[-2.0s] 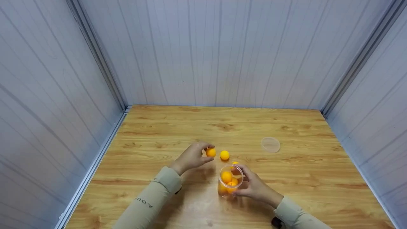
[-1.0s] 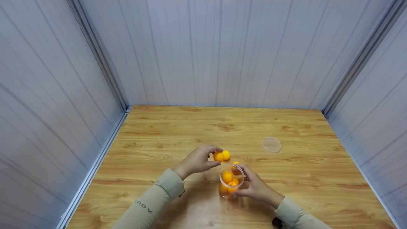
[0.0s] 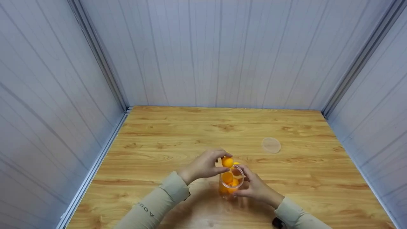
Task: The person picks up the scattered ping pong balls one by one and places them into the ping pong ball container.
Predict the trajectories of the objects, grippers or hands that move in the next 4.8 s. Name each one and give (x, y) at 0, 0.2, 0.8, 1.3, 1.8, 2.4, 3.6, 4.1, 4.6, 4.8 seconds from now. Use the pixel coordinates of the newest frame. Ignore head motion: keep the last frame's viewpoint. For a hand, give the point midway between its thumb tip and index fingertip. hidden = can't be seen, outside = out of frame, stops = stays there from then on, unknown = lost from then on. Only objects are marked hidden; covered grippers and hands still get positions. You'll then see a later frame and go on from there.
orange ping pong ball: (228, 162) (231, 164) (233, 171) (235, 173) (237, 178) stops
left hand: (229, 162) (232, 165) (232, 171) (233, 173) (233, 172) (233, 168) (226, 153) (225, 149) stops

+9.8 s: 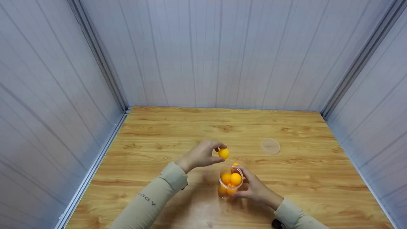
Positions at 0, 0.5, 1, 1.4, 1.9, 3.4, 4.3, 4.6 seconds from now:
orange ping pong ball: (224, 153) (226, 159) (226, 165) (227, 171) (227, 176) (226, 182) stops
left hand: (224, 153) (226, 159) (226, 165) (226, 171) (225, 175) (224, 175) (226, 178) (227, 178)
right hand: (230, 178) (230, 178) (230, 178) (230, 178) (230, 178) (230, 179) (239, 175) (241, 174)

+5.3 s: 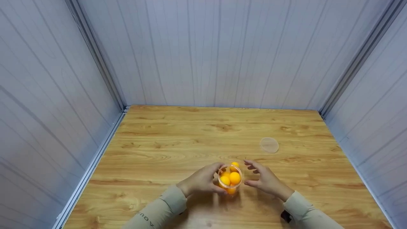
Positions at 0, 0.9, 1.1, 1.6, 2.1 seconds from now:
right hand: (242, 170) (236, 165) (235, 165) (232, 165) (231, 166)

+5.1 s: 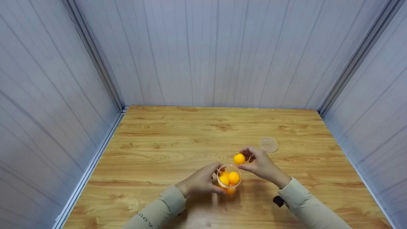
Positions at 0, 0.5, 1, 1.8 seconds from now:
orange ping pong ball: (239, 159) (236, 161) (232, 164) (228, 169)
right hand: (236, 159) (232, 162) (229, 165) (225, 169)

